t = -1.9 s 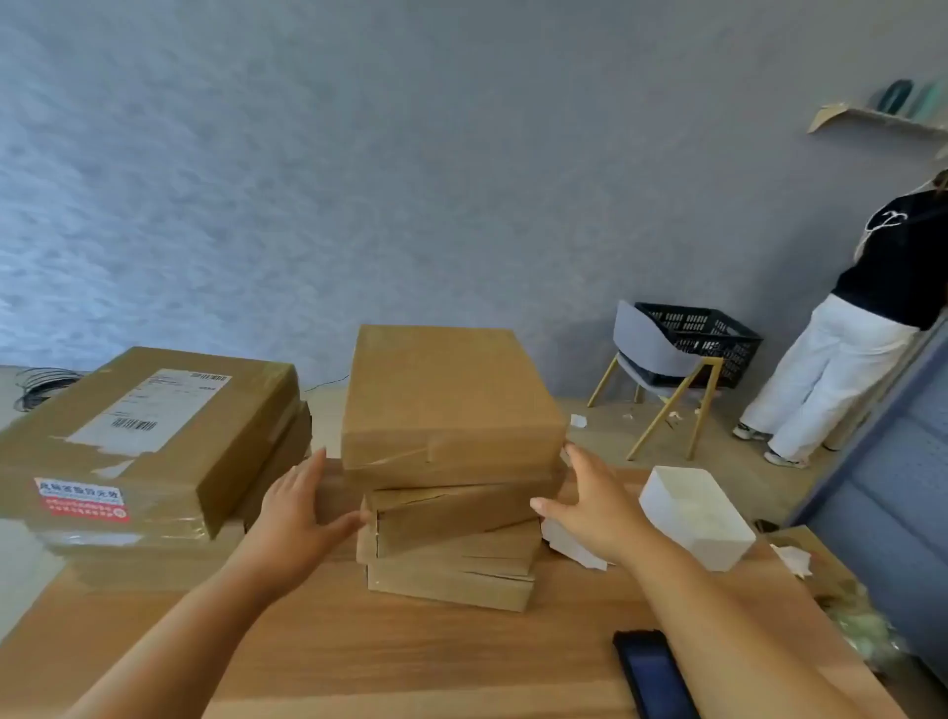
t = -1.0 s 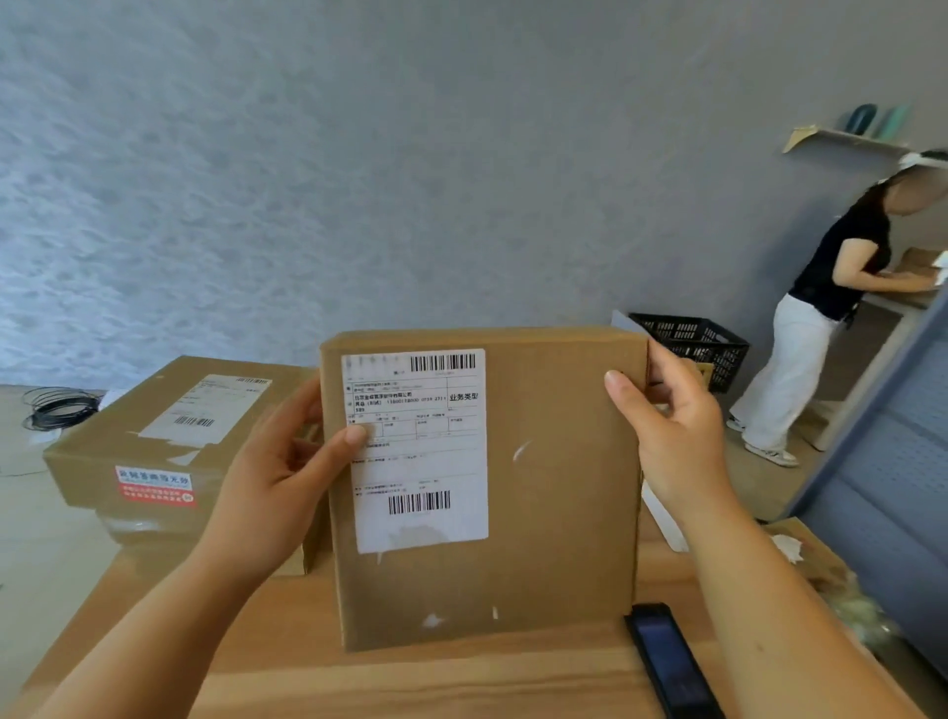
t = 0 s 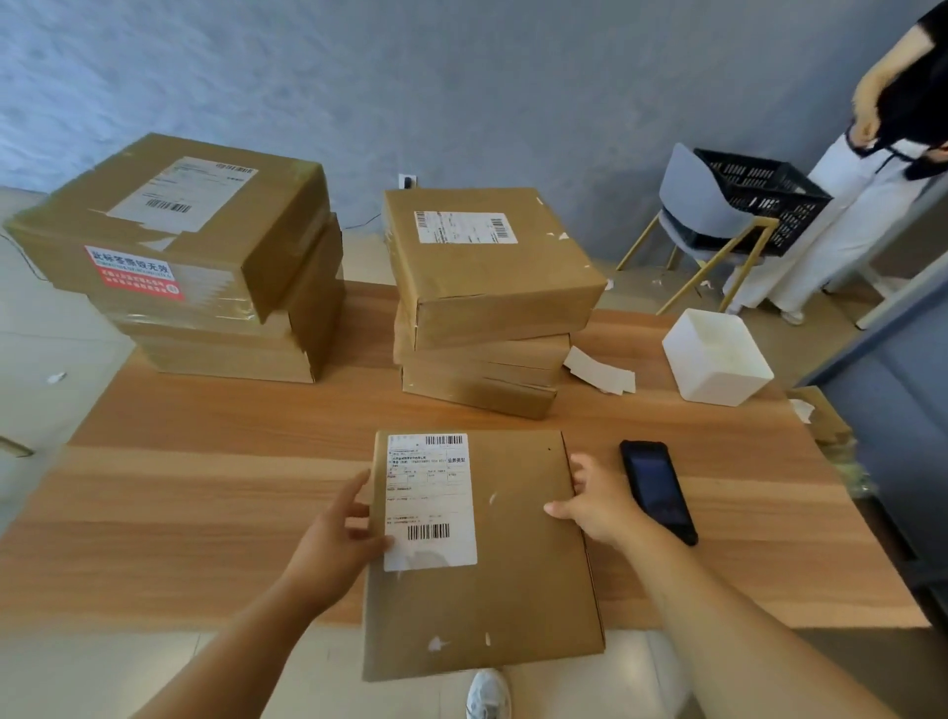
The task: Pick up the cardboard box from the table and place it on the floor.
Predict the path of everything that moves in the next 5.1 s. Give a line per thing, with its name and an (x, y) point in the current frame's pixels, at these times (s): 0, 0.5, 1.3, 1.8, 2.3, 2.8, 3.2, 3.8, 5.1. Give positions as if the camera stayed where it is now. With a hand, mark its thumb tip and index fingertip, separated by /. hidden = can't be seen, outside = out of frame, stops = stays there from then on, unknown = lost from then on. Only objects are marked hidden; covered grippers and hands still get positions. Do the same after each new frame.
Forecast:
cardboard box with large corner shipping label: (480, 549) (516, 492) stops
black handheld scanner: (658, 489) (658, 489) (648, 487) (650, 449) (594, 484) (593, 485) (672, 497) (671, 495) (679, 498)
left hand: (388, 540)/(375, 472) (438, 483)/(426, 459) (564, 492)/(537, 497) (526, 508)/(513, 507) (457, 533)/(430, 485) (456, 532)/(428, 485) (506, 497)/(499, 468) (547, 482)/(542, 463) (578, 426)/(559, 422)
right hand: (542, 506)/(565, 454) (580, 455)/(593, 430) (618, 500)/(668, 480) (633, 484)/(657, 421) (621, 525)/(605, 461) (613, 528)/(607, 464) (652, 528)/(687, 497) (646, 514)/(688, 497) (635, 383)/(635, 377)

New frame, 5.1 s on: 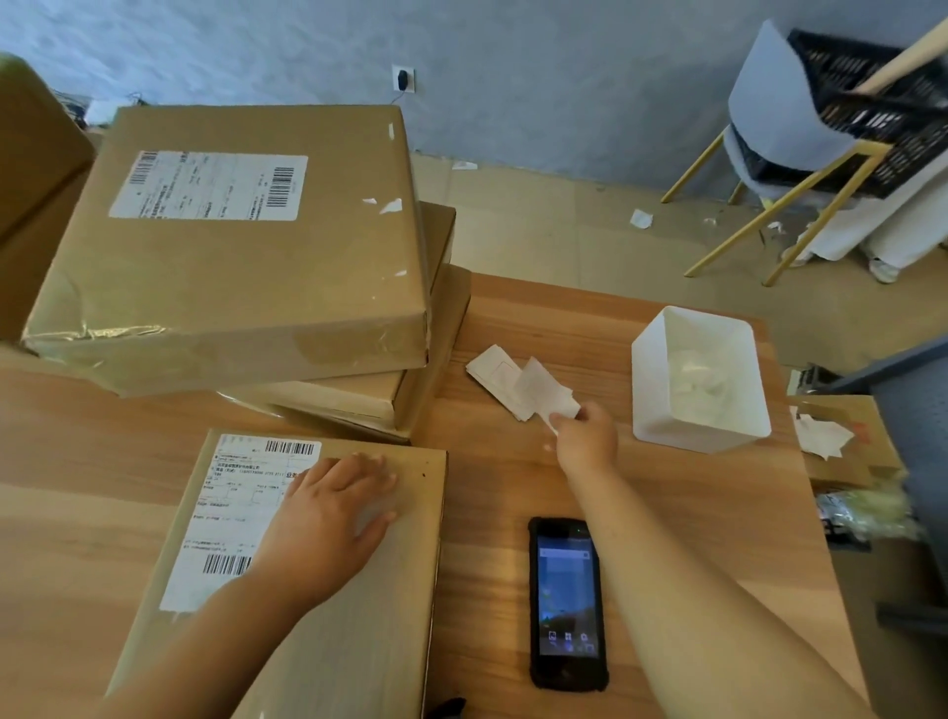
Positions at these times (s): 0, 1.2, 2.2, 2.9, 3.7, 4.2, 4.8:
white sticker with red print: (548, 393) (281, 586) (221, 648) (362, 591) (693, 560) (790, 524) (728, 497)
sticker backing paper: hidden hidden hidden (248, 612) (596, 439) (724, 390) hidden
left hand: (396, 514)/(391, 491) (206, 615)/(202, 635) (212, 640)/(211, 664) (194, 614)/(189, 643) (581, 450)/(585, 452) (695, 384)/(706, 384) (670, 482)/(665, 492)
right hand: (556, 415)/(556, 408) (329, 599)/(316, 577) (216, 651)/(205, 644) (406, 601)/(393, 594) (712, 541)/(715, 564) (810, 510)/(813, 528) (749, 502)/(735, 504)

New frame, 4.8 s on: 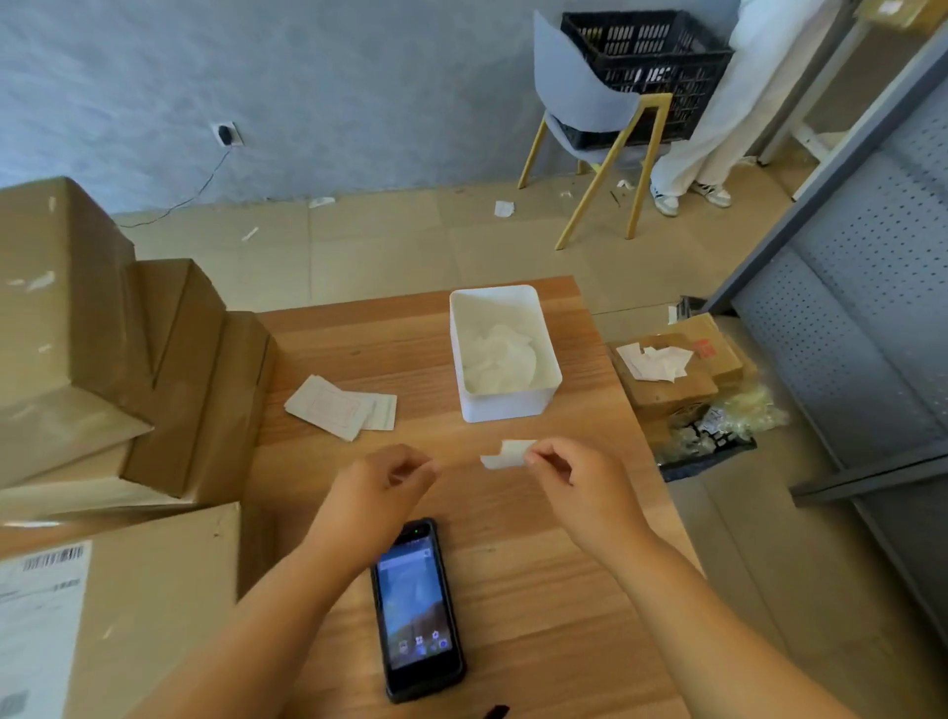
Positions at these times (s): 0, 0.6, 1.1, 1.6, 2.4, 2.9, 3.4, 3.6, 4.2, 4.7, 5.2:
cardboard box with large corner shipping label: (118, 615) (118, 615) (118, 615) (118, 615) (118, 615) (118, 615) (118, 615) (118, 615) (157, 682) outside outside
white sticker with red print: (510, 455) (220, 603) outside outside outside outside outside outside outside outside hidden
left hand: (439, 461)/(441, 471) (196, 636)/(172, 619) outside outside outside outside outside outside outside outside unknown
right hand: (527, 453)/(519, 459) (250, 655)/(219, 622) outside outside outside outside outside (181, 628)/(223, 581) (179, 606)/(244, 596) outside outside

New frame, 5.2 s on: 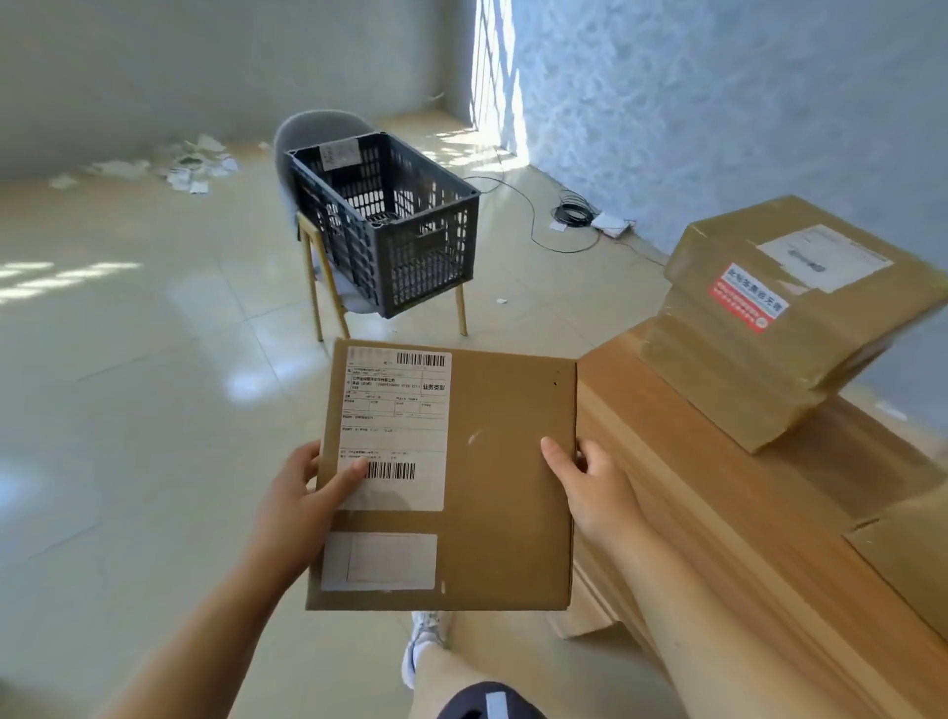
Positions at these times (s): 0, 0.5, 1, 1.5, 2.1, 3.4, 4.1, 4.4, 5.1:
cardboard box with large corner shipping label: (447, 474) (335, 249) (304, 131) (349, 74) (365, 147) (354, 177) (354, 177) hidden hidden
white sticker with red print: (379, 562) (296, 321) (279, 192) (336, 128) (362, 192) (353, 222) (353, 222) hidden hidden
left hand: (363, 459)/(349, 444) (265, 230)/(252, 234) (247, 115)/(238, 117) (300, 63)/(295, 63) (327, 134)/(328, 148) (329, 149)/(323, 152) (390, 196)/(396, 200) (446, 264)/(455, 265) (687, 449)/(691, 450)
right hand: (545, 437)/(540, 441) (408, 217)/(411, 233) (361, 107)/(362, 120) (392, 65)/(404, 67) (394, 117)/(404, 140) (390, 134)/(401, 138) (445, 229)/(472, 238) (498, 321)/(527, 333) (794, 609)/(851, 644)

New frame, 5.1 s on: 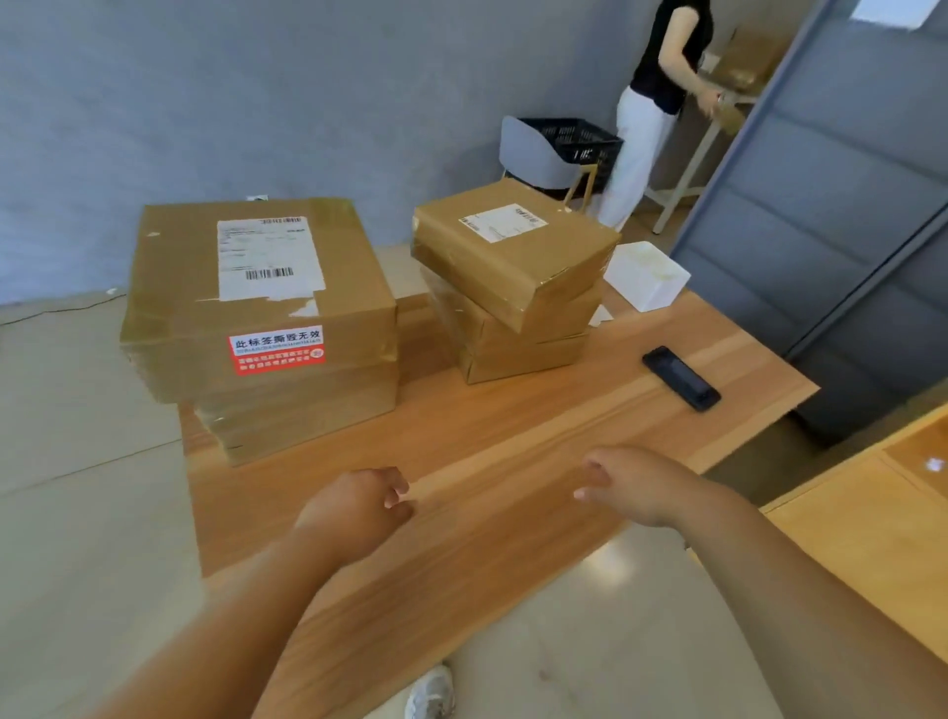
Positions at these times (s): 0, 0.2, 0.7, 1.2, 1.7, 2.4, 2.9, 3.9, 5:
cardboard box with small central shipping label: (512, 249) (512, 249) (512, 249) (517, 254) (547, 274) (598, 466) (599, 441) (613, 411) (613, 411)
left hand: (417, 498)/(410, 488) (480, 411)/(475, 410) (487, 269)/(483, 287) (532, 261)/(539, 266) (556, 345)/(517, 322) (563, 496)/(548, 471) (599, 494)/(574, 501) (634, 424)/(618, 413) (642, 419)/(618, 398)
right hand: (571, 488)/(579, 456) (602, 403)/(613, 387) (610, 262)/(622, 259) (598, 224)/(594, 241) (665, 278)/(655, 293) (648, 431)/(649, 393) (657, 424)/(665, 406) (699, 394)/(701, 396) (686, 384)/(683, 357)

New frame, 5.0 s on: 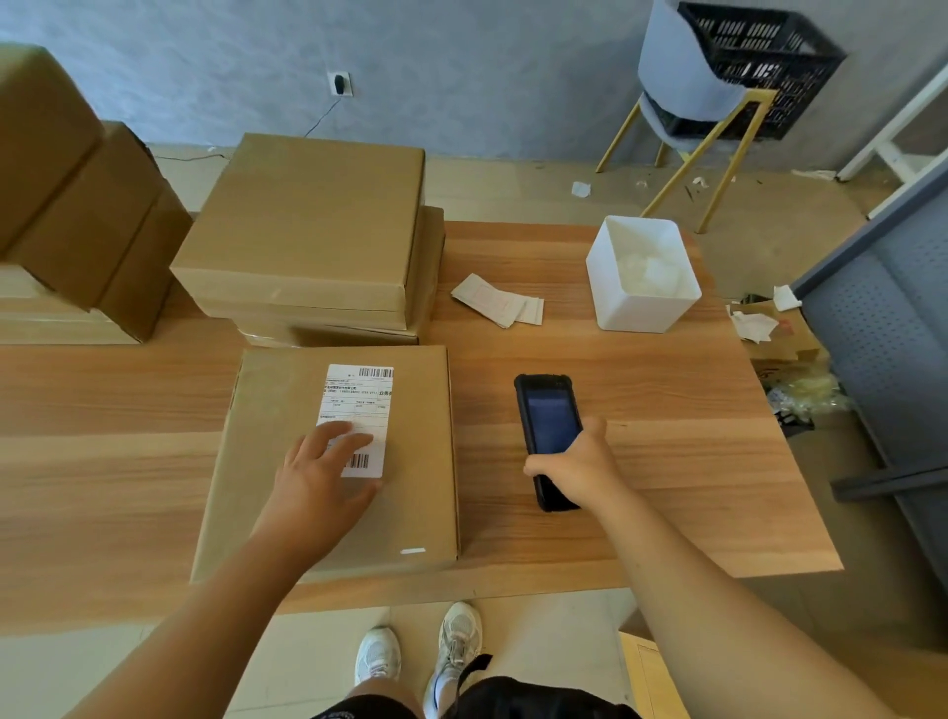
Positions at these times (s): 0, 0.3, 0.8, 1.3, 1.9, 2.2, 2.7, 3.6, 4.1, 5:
black handheld scanner: (551, 437) (487, 426) (436, 500) (422, 502) (425, 495) (504, 478) (572, 457) (573, 435) stops
white sticker with red print: hidden hidden hidden hidden hidden hidden hidden (508, 300) (520, 307) (412, 385)
left hand: (374, 490)/(365, 444) (307, 509)/(286, 459) (288, 504)/(264, 448) (285, 505)/(263, 448) (288, 504)/(266, 448) (317, 489)/(313, 444) (410, 433)/(407, 402) (431, 347)/(415, 376) (436, 364)/(419, 381) (350, 406)/(356, 413)
right hand: (523, 466)/(569, 422) (483, 483)/(501, 399) (476, 544)/(460, 464) (456, 553)/(448, 464) (457, 546)/(459, 457) (493, 520)/(535, 466) (543, 485)/(583, 466) (500, 304)/(518, 315) (533, 314)/(537, 308) (436, 403)/(439, 391)

